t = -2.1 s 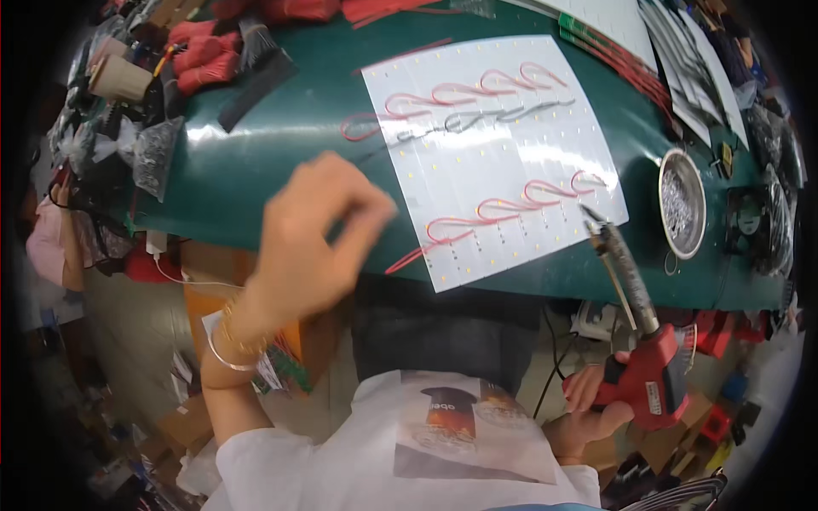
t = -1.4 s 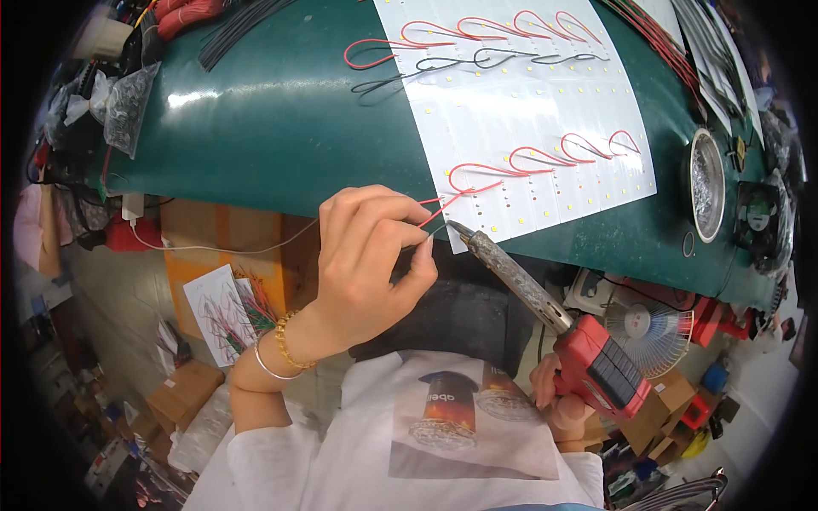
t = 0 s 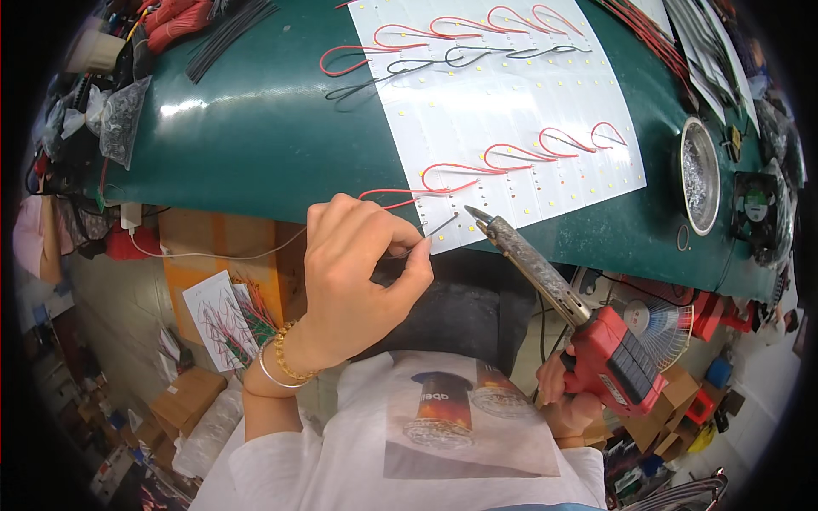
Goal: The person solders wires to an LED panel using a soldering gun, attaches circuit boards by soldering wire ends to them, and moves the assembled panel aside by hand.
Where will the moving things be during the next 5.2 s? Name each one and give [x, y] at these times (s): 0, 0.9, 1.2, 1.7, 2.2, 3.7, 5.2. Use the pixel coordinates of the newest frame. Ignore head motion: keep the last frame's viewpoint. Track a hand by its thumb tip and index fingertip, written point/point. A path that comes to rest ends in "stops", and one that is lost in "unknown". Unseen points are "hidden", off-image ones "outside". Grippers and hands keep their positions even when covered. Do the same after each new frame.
red soldering gun: [598, 341] [619, 320] [621, 323] [632, 340] [606, 338] [636, 333] [643, 331]
short black wire: [440, 227] [409, 241] stops
short black wire: hidden hidden hidden hidden [466, 217] [470, 215] [505, 201]
left hand: [412, 245]/[408, 252] [243, 44]/[232, 36] [247, 35]/[255, 21] [369, 144]/[361, 135] [442, 234]/[446, 225] [451, 227]/[450, 218] [493, 220]/[499, 218]
right hand: [583, 414]/[562, 348] [615, 392]/[597, 318] [605, 390]/[594, 318] [614, 408]/[604, 324] [597, 411]/[570, 343] [626, 400]/[599, 319] [634, 398]/[609, 319]

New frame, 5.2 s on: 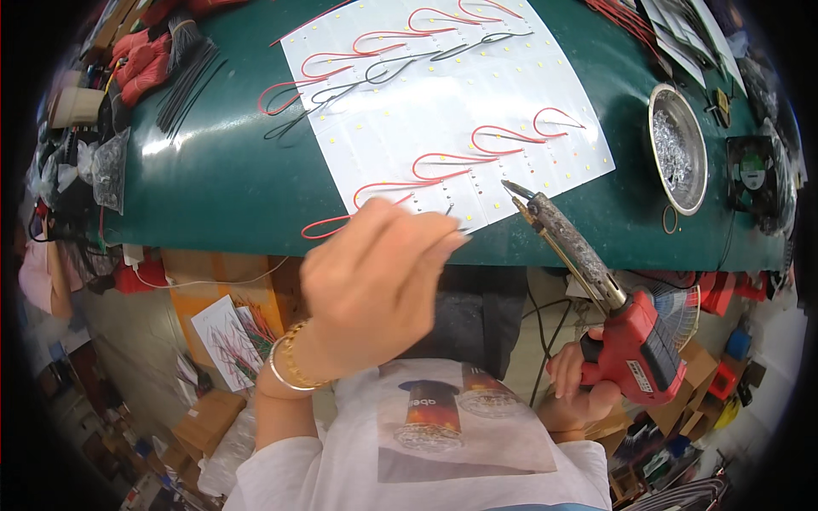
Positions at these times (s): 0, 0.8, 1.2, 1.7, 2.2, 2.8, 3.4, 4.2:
red soldering gun: [626, 328] [615, 334] [625, 330] [632, 320] [623, 327] [657, 304] [647, 310] [631, 316]
short black wire: [446, 212] hidden hidden hidden hidden [417, 259] stops
short black wire: hidden [471, 202] [458, 220] [495, 202] [494, 196] [466, 227] [466, 227] hidden
short black wire: hidden hidden hidden hidden hidden hidden [215, 87] [508, 190]
left hand: [429, 234]/[431, 233] [454, 216]/[452, 217] [444, 246]/[444, 217] [475, 219]/[471, 224] [472, 209]/[471, 217] [228, 94]/[218, 86] [195, 87]/[198, 77] [490, 209]/[487, 206]
right hand: [617, 401]/[591, 316] [594, 398]/[576, 342] [619, 400]/[592, 312] [629, 390]/[604, 312] [605, 387]/[593, 347] [647, 373]/[632, 303] [631, 371]/[617, 304] [619, 379]/[594, 318]

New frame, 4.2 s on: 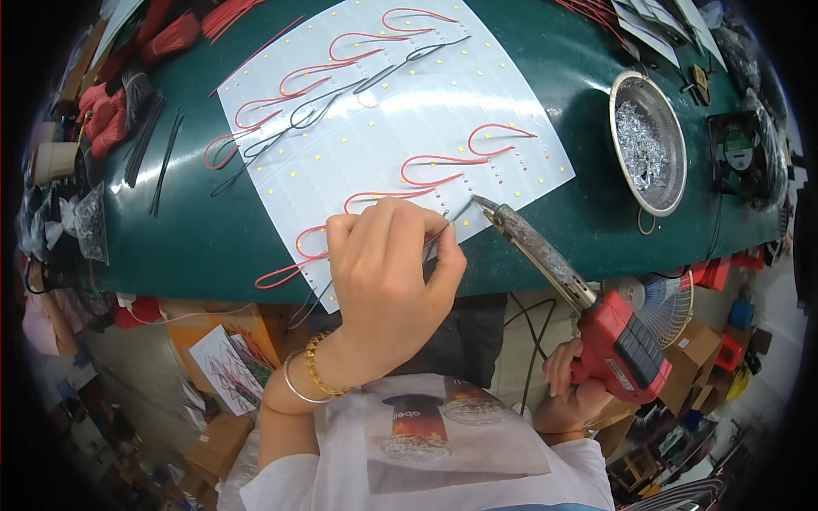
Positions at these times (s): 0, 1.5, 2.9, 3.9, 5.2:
red soldering gun: [607, 327] [618, 337] [611, 336] hidden [645, 319]
short black wire: [456, 215] [459, 223] hidden [459, 284] [459, 284]
short black wire: hidden hidden [491, 213] [513, 218] [519, 266]
left hand: [440, 235]/[434, 236] [440, 248]/[435, 243] [468, 232]/[460, 234] [480, 228]/[481, 222] [524, 289]/[528, 254]
right hand: [595, 395]/[570, 329] [615, 409]/[586, 325] [597, 400]/[579, 329] unknown

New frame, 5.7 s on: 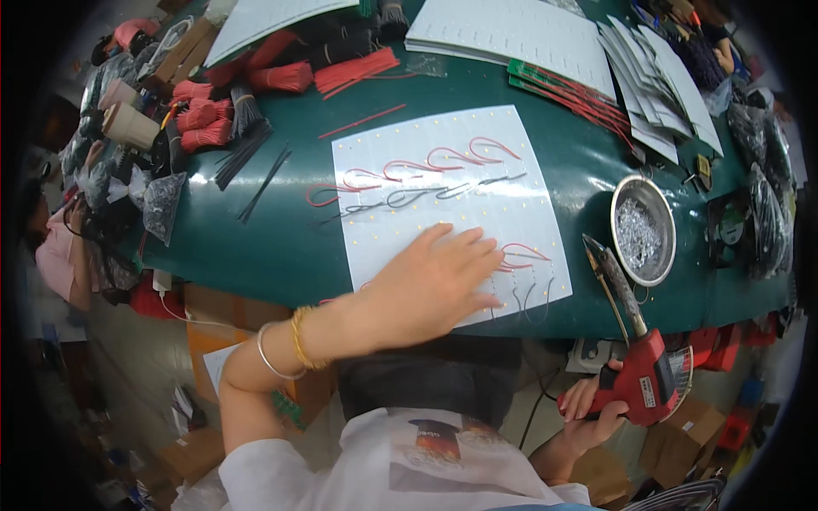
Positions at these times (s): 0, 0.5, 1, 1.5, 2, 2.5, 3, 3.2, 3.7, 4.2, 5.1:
red soldering gun: [642, 360] [658, 403] [674, 386] [640, 373] [643, 374] [633, 371] [627, 374] [625, 371] [597, 375] [490, 292] [493, 285]
green circuit board with red and black leads: [537, 82] [538, 84] [435, 185] [386, 253] [403, 261] [390, 260] [387, 266] [372, 265] [321, 268] [316, 279] [322, 275]
left hand: [476, 294]/[490, 250] [503, 79]/[510, 70] [394, 178]/[410, 171] [372, 252]/[367, 195] [397, 247]/[406, 222] [357, 262]/[359, 255] [351, 264]/[357, 256] [347, 268]/[353, 259] [318, 202]/[320, 204] [330, 226]/[324, 223] [330, 222]/[324, 219]
right hand: [626, 411]/[614, 356] [616, 435]/[645, 376] [636, 424]/[655, 365] [598, 424]/[619, 353] [599, 423]/[618, 355] [592, 420]/[609, 351] [588, 417]/[603, 349] [584, 417]/[600, 349] [554, 426]/[578, 346] [468, 368]/[478, 311] [463, 358]/[481, 310]

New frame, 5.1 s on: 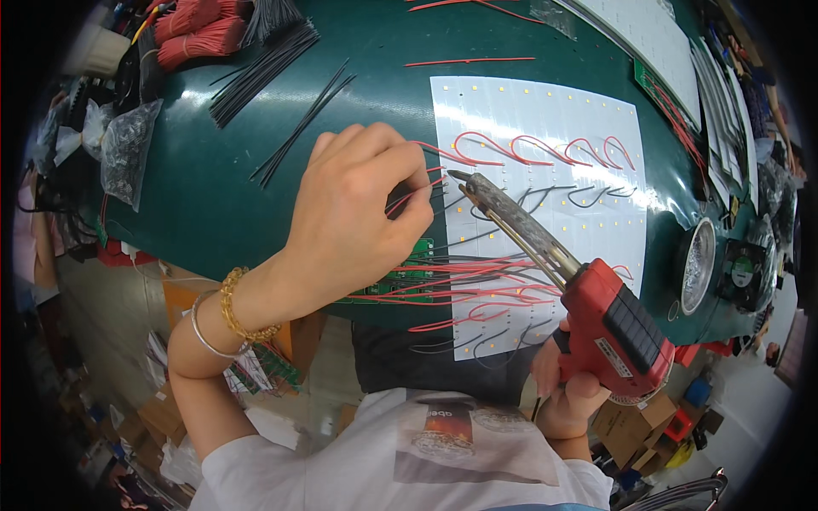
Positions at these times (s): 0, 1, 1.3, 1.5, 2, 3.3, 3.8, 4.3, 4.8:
red soldering gun: [598, 307] [644, 341] [639, 347] [647, 353] [655, 359] [617, 316] [604, 315] [606, 314] [629, 333]
left hand: [409, 193]/[404, 189] [366, 267]/[382, 255] [344, 272]/[368, 258] [361, 271]/[387, 261] [445, 194]/[437, 189] [438, 180]/[431, 181] [437, 194]/[434, 191] [438, 191]/[438, 189] [434, 188]/[429, 183]
right hand: [583, 393]/[563, 317] [626, 407]/[607, 328] [621, 413]/[604, 334] [625, 416]/[611, 339] [632, 423]/[619, 341] [601, 395]/[580, 313] [585, 392]/[569, 325] [578, 392]/[573, 324] [614, 410]/[587, 320]

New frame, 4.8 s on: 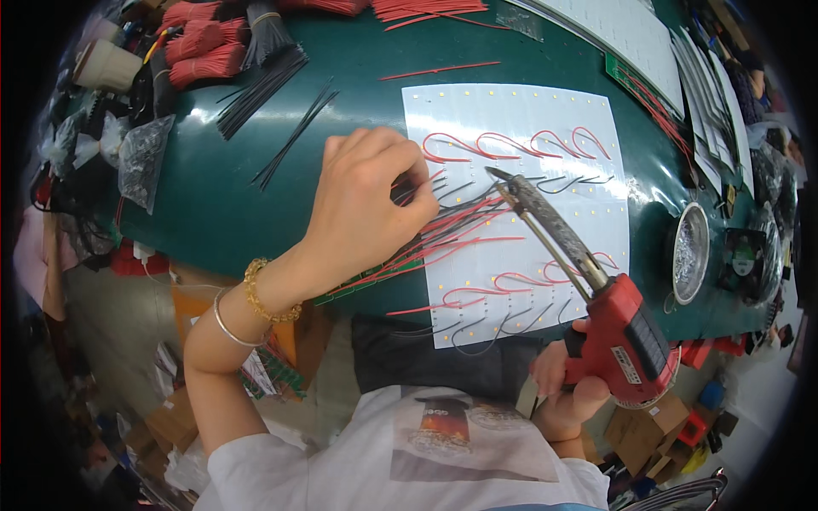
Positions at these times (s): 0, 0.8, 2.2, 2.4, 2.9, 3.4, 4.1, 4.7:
red soldering gun: [616, 319] [654, 352] [657, 253] [664, 284] [603, 272] [603, 282] [616, 279] [619, 284]
green circuit board with red and black leads: [381, 268] [405, 248] [410, 288] [413, 288] [416, 287] [418, 284] stops
left hand: [418, 185]/[412, 181] [375, 251]/[392, 242] [426, 181]/[405, 178] [425, 184]/[406, 184] [432, 184]/[416, 185] [433, 183]/[418, 190] [453, 180]/[444, 179] [455, 179]/[446, 179]
right hand: [601, 396]/[576, 311] [634, 418]/[616, 337] [652, 335]/[587, 252] [647, 362]/[609, 281] [600, 349]/[571, 287] [592, 358]/[575, 297] [611, 349]/[587, 295] [608, 359]/[589, 304]

